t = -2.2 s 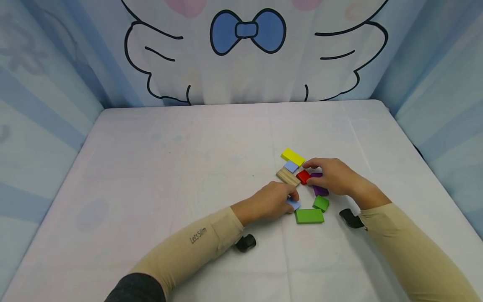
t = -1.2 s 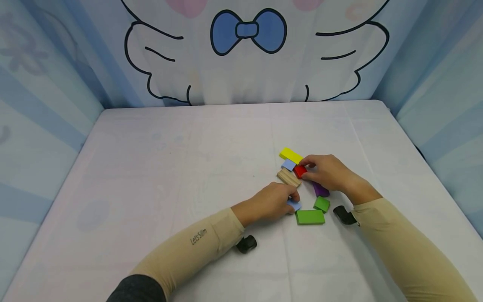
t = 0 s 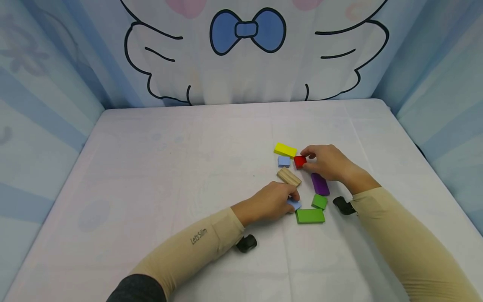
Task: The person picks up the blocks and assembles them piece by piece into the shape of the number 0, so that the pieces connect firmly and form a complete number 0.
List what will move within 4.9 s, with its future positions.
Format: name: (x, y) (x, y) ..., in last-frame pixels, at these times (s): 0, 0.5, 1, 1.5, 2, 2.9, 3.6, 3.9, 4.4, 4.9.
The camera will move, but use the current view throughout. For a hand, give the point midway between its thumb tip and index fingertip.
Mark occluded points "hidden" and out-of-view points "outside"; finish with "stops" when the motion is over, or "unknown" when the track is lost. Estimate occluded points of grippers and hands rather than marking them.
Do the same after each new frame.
red square block: (300, 162) (312, 163) stops
right hand: (303, 161) (314, 162) (315, 162) (310, 161) stops

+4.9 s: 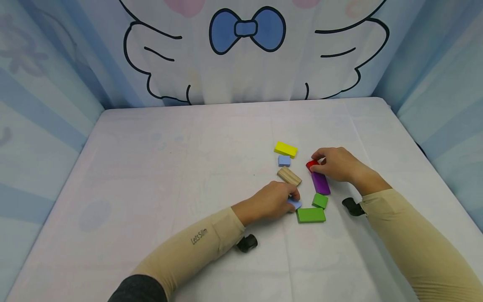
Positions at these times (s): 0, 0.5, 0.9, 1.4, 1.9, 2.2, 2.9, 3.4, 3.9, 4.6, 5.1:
right hand: (312, 164) (314, 159) (317, 168) (313, 181) (313, 185) (313, 186) (319, 189) stops

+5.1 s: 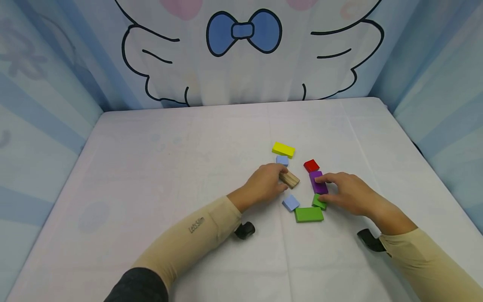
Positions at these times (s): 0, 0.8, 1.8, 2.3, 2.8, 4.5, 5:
natural wood rectangular block: (289, 178) (285, 178) (284, 182) (286, 183) (286, 184) (282, 186) (282, 186)

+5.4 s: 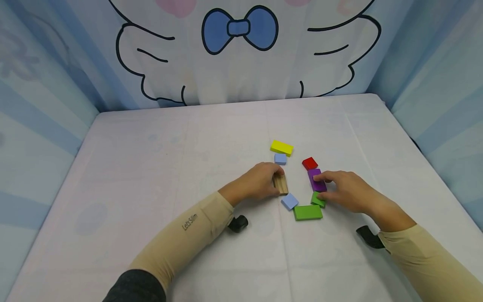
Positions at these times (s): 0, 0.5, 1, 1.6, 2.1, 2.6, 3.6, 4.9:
left hand: (283, 184) (283, 183) (283, 184) (283, 174) (281, 161) stops

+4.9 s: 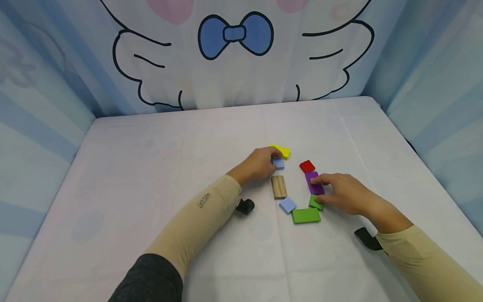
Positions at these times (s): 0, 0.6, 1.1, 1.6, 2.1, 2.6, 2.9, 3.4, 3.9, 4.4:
left hand: (279, 162) (278, 163) (278, 165) (278, 166) (277, 167) (277, 167) (277, 167) (277, 167) (277, 156) (281, 146)

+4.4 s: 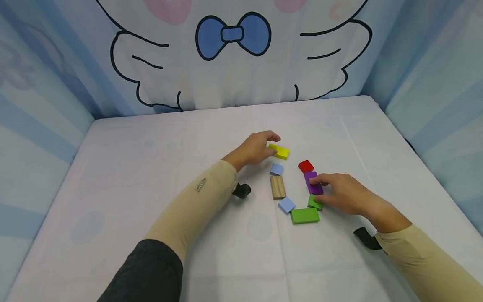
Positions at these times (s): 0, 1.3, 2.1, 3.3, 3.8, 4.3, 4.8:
yellow rectangular block: (278, 152) (279, 152) (282, 152) (290, 159) stops
left hand: (279, 146) (277, 149) (281, 149) (289, 157) stops

